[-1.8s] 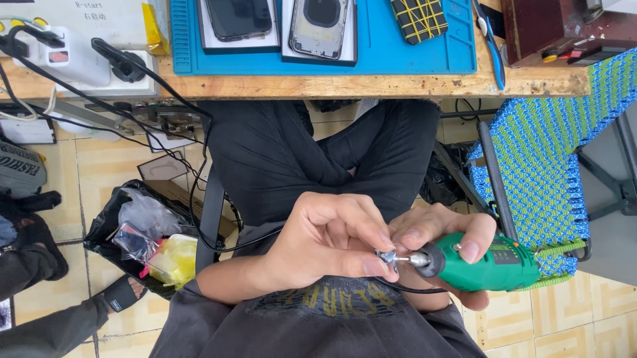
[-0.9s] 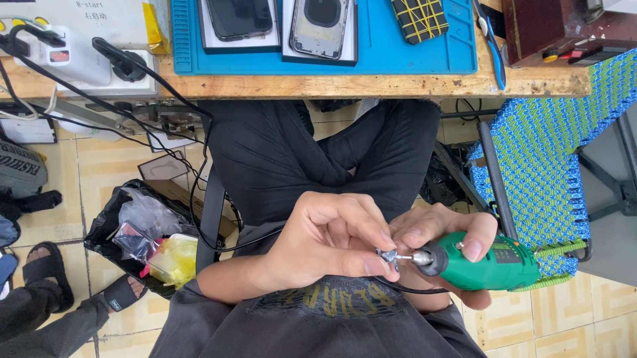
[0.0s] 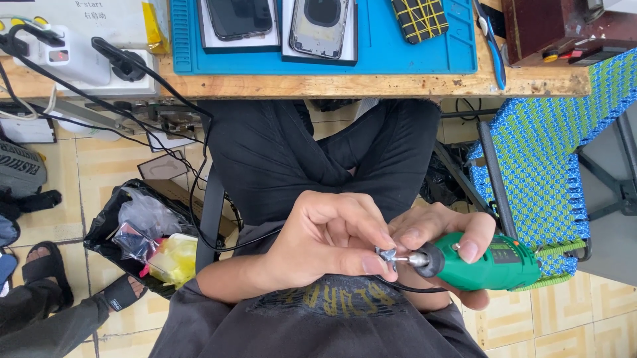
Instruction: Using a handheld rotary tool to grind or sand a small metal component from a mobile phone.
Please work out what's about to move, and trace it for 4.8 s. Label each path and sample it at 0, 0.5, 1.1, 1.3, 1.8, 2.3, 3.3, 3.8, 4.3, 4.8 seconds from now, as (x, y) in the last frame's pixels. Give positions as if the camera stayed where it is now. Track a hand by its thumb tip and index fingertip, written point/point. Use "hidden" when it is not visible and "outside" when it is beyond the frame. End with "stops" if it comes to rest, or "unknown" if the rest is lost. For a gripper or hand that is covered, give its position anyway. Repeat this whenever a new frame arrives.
green rotary tool: (478, 264) (477, 261) (477, 262) (477, 261) (478, 260) (503, 231) (458, 223) (481, 240) (465, 238) (464, 241)
small metal phone component: (387, 257) (388, 258) (387, 256) (386, 256) (388, 256) (364, 192) (368, 177) (368, 192) (368, 219) (374, 232)
left hand: (379, 269)/(383, 244) (382, 272)/(386, 247) (380, 269)/(382, 244) (380, 271)/(383, 245) (381, 269)/(385, 244) (358, 201)/(371, 174) (368, 184)/(371, 163) (373, 200)/(370, 178) (373, 227)/(365, 205) (373, 239)/(371, 215)
right hand: (484, 305)/(464, 257) (486, 304)/(466, 256) (481, 304)/(464, 256) (483, 303)/(465, 255) (486, 302)/(467, 255) (488, 254)/(509, 202) (424, 234)/(445, 188) (486, 276)/(481, 217) (472, 276)/(451, 230) (472, 280)/(452, 235)

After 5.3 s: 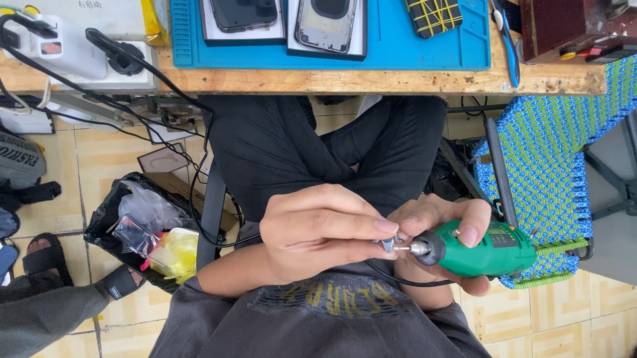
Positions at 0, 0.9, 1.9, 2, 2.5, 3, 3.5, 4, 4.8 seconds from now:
green rotary tool: (477, 250) (477, 250) (477, 249) (478, 249) (483, 248) (633, 288) outside (574, 300) (531, 300)
small metal phone component: (388, 244) (390, 244) (392, 245) (393, 244) (383, 224) (318, 10) (386, 171) (418, 247) (443, 292)
left hand: (384, 251)/(383, 230) (387, 254)/(384, 229) (390, 254)/(388, 230) (390, 253)/(388, 230) (384, 233)/(378, 211) (373, 83)/(344, 0) unknown
right hand: (482, 292)/(464, 245) (484, 293)/(462, 245) (485, 291)/(465, 244) (485, 292)/(465, 243) (490, 285)/(466, 236) (601, 297)/(607, 210) outside (561, 330)/(577, 266) (533, 347)/(528, 303)

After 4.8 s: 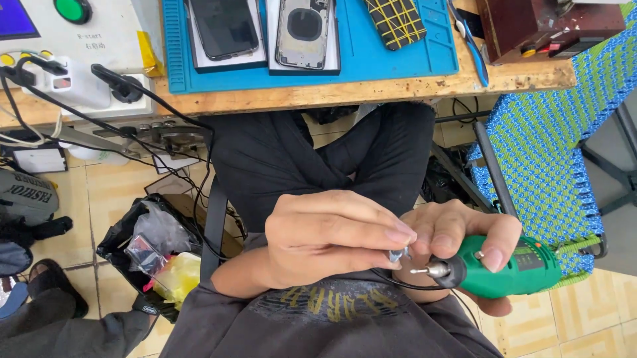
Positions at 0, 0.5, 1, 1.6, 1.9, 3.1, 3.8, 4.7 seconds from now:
right hand: (504, 315)/(489, 269) (495, 316)/(486, 268) (491, 318)/(483, 272) stops

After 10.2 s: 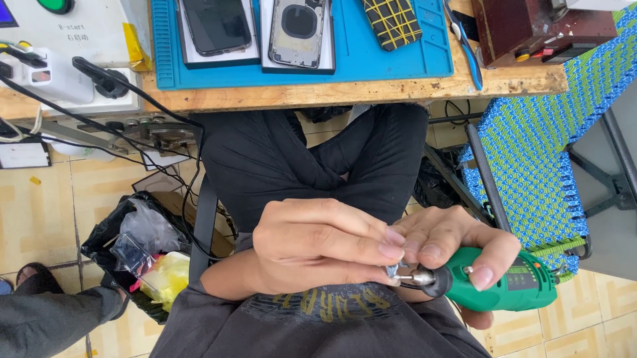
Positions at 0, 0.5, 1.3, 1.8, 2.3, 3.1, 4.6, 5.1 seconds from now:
green rotary tool: (488, 282) (490, 282) (490, 284) (489, 282) (490, 282) (490, 281) (493, 278) (482, 153)
small metal phone component: (392, 270) (394, 271) (394, 273) (394, 275) (394, 273) (396, 272) (388, 263) (388, 177)
left hand: (391, 281)/(390, 250) (392, 279)/(394, 253) (394, 282)/(392, 256) (394, 283)/(391, 255) (394, 282)/(392, 254) (396, 284)/(393, 255) (384, 266)/(382, 242) (397, 186)/(389, 175)
right hand: (485, 326)/(479, 284) (487, 327)/(480, 283) (485, 328)/(481, 286) (487, 327)/(480, 283) (487, 327)/(481, 283) (487, 326)/(482, 284) (491, 319)/(485, 276) (430, 128)/(461, 86)

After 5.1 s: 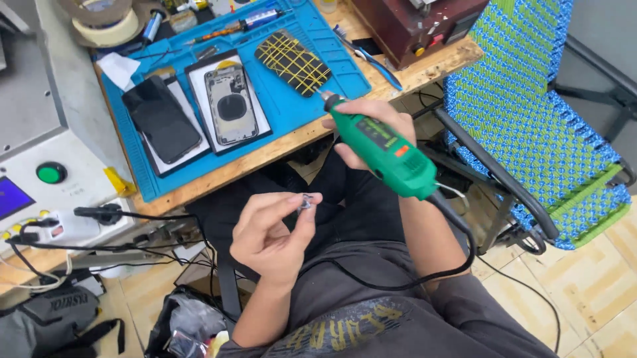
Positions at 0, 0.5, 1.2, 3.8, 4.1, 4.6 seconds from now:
green rotary tool: (381, 149) (375, 173) (369, 187) hidden hidden hidden
small metal phone component: (306, 201) hidden hidden (243, 218) (268, 228) (289, 224)
left hand: (319, 204)/(304, 199) (385, 198)/(393, 191) (394, 189)/(407, 190) (245, 234)/(231, 195) (265, 242)/(241, 183) (277, 242)/(264, 186)
right hand: (333, 147)/(336, 108) (329, 168)/(327, 140) (346, 181)/(321, 162) (334, 171)/(321, 146) (288, 217)/(283, 191) (297, 213)/(296, 206)

